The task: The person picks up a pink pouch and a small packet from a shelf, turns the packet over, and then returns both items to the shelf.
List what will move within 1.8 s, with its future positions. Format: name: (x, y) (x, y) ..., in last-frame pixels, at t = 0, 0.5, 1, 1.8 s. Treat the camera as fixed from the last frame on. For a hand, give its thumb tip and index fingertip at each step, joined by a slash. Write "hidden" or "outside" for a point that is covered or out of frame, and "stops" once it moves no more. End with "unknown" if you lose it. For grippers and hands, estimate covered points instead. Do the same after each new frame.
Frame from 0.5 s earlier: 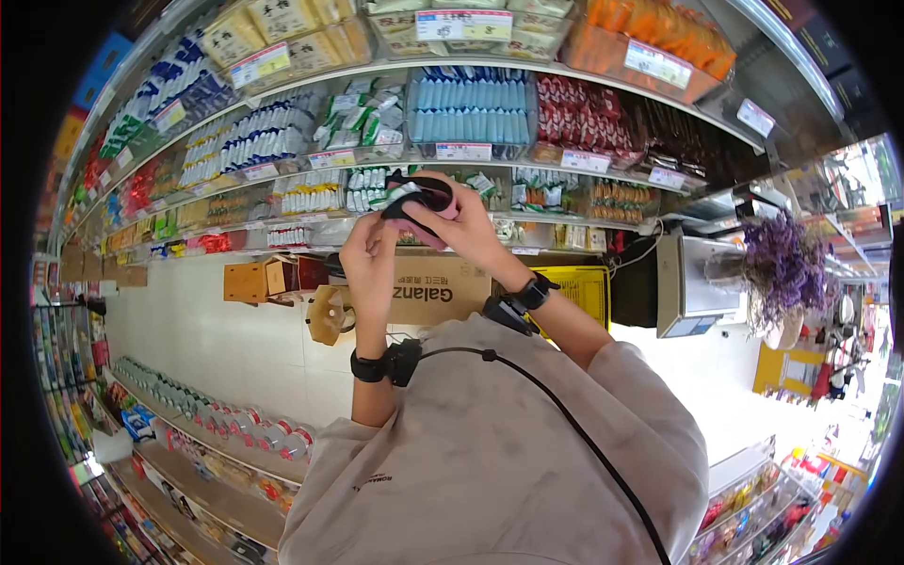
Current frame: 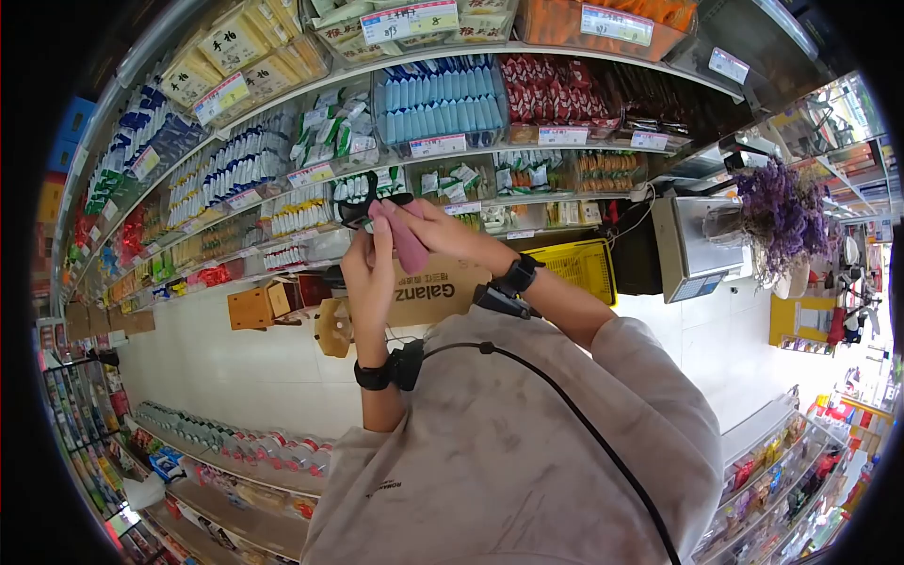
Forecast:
pink pouch with black trim: (401, 232) (397, 227) (384, 232) (377, 212)
small green and white packet: hidden (363, 229) (348, 231) (334, 229)
left hand: (386, 223)/(385, 241) (387, 240)/(377, 225) (365, 249)/(347, 225) (334, 238)/(324, 225)
right hand: (387, 205)/(382, 234) (383, 214)/(387, 216) (371, 230)/(365, 231) (378, 204)/(378, 207)

